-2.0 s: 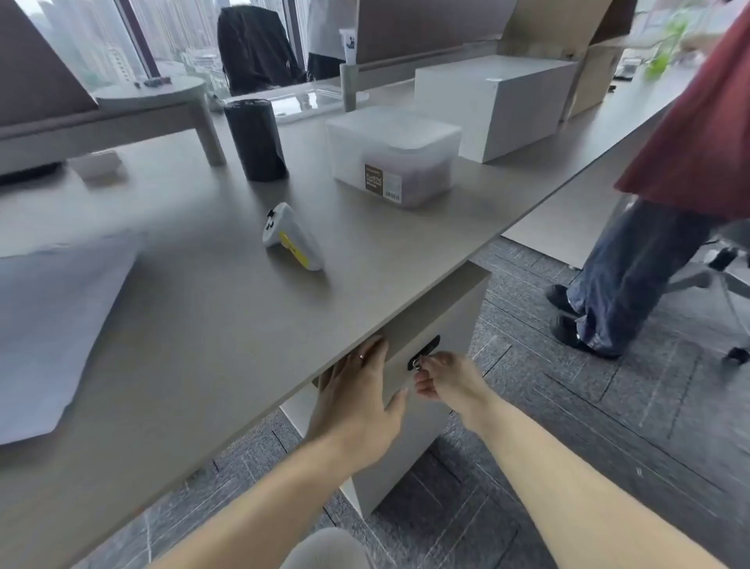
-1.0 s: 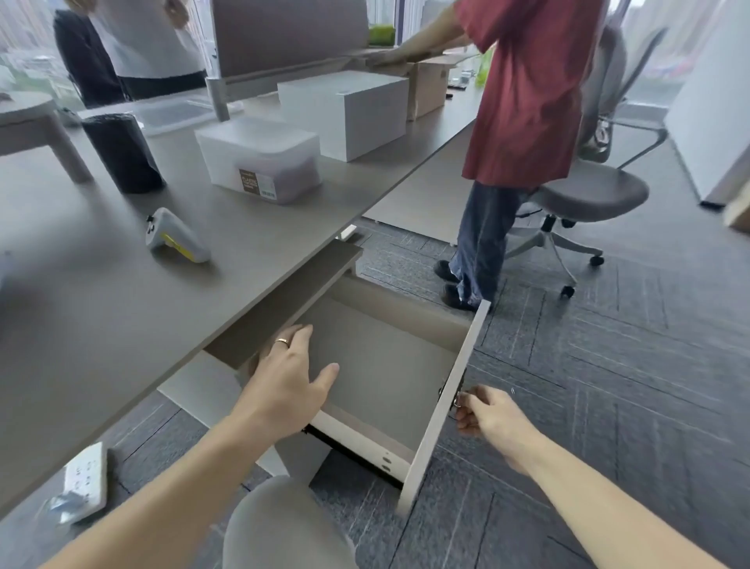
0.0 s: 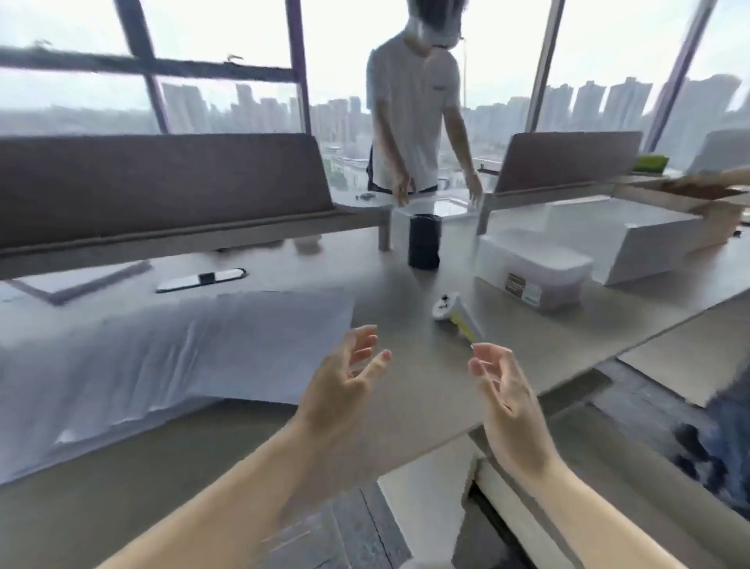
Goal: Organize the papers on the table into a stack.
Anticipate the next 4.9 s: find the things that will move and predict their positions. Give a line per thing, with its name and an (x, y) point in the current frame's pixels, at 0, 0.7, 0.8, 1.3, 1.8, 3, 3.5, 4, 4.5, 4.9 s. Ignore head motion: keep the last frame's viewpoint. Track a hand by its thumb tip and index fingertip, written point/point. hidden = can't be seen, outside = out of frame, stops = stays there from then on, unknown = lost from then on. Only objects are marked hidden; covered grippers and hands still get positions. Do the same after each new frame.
stack of white papers: (170, 361) (162, 358) (155, 360) (143, 369) (155, 362) (50, 286) (86, 287) (77, 283) (105, 287) (109, 295)
left hand: (387, 354)/(381, 331) (40, 401)/outside (56, 391)/(21, 374) (93, 353)/(75, 368) (99, 355)/(62, 347) (33, 277)/(19, 268) (51, 300)/(55, 275) (160, 191)/(162, 129) (51, 288)/(76, 263) (55, 323)/(76, 299)
right hand: (476, 363)/(470, 349) (277, 359)/(307, 309) (260, 360)/(292, 306) (210, 355)/(251, 311) (208, 332)/(249, 318) (156, 236)/(171, 228) (180, 261)/(186, 244) (194, 270)/(179, 254) (204, 272)/(186, 252) (211, 273)/(196, 253)

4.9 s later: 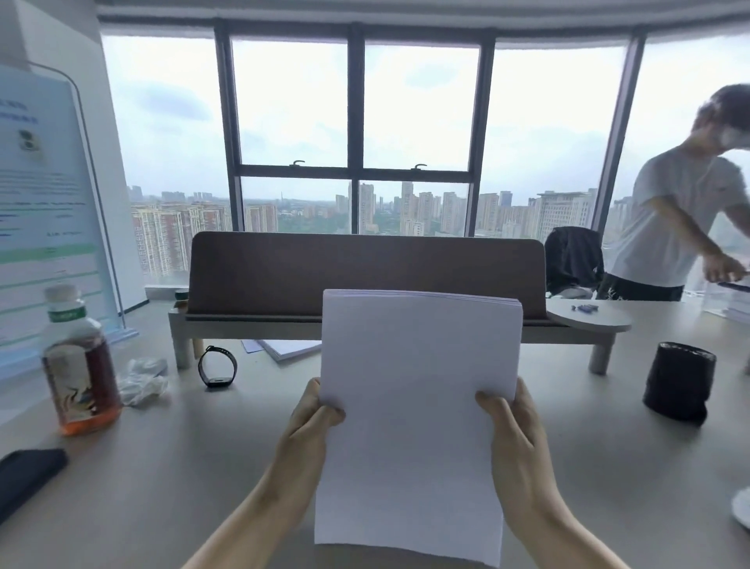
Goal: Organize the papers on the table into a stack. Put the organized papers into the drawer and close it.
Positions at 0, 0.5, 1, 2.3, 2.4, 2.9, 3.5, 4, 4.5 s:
stack of white papers: (416, 422) (412, 390) (410, 409) (394, 437) (392, 435) (393, 439) (391, 428) (447, 382) outside
left hand: (338, 421)/(348, 394) (329, 404)/(345, 369) (338, 421)/(339, 409) (299, 434)/(304, 403) (301, 432)/(301, 403) (294, 434)/(304, 405) (304, 433)/(312, 404) (349, 380)/(360, 354) (629, 432)/(638, 405)
right hand: (483, 401)/(471, 375) (473, 388)/(468, 353) (467, 415)/(464, 377) (477, 440)/(468, 411) (476, 437)/(468, 417) (478, 437)/(469, 417) (479, 439)/(469, 417) (549, 397)/(544, 387) outside

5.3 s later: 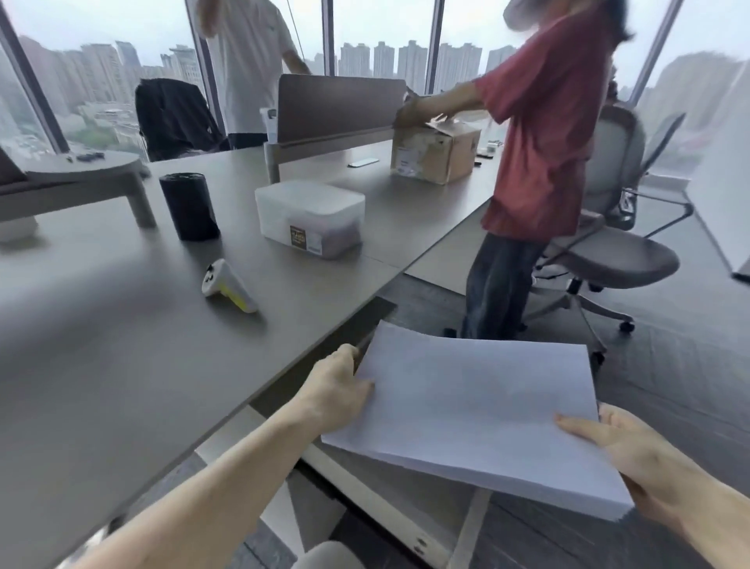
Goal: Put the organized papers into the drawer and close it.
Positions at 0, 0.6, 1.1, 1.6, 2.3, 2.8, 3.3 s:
grey cabinet drawer: (404, 499) (404, 499) (404, 499) (404, 499) (404, 436) (371, 419) (341, 383)
stack of white papers: (475, 413) (409, 387) (369, 410) (368, 416) (353, 402) (353, 402) hidden
left hand: (373, 379)/(361, 360) (309, 391)/(332, 351) (306, 392)/(332, 350) (308, 390)/(333, 350) (329, 378)/(334, 354) stops
right hand: (552, 417)/(536, 416) (460, 406)/(457, 400) (423, 438)/(417, 435) (419, 434)/(440, 439) (499, 423)/(509, 415) (441, 397)/(448, 382) (378, 367)/(392, 347)

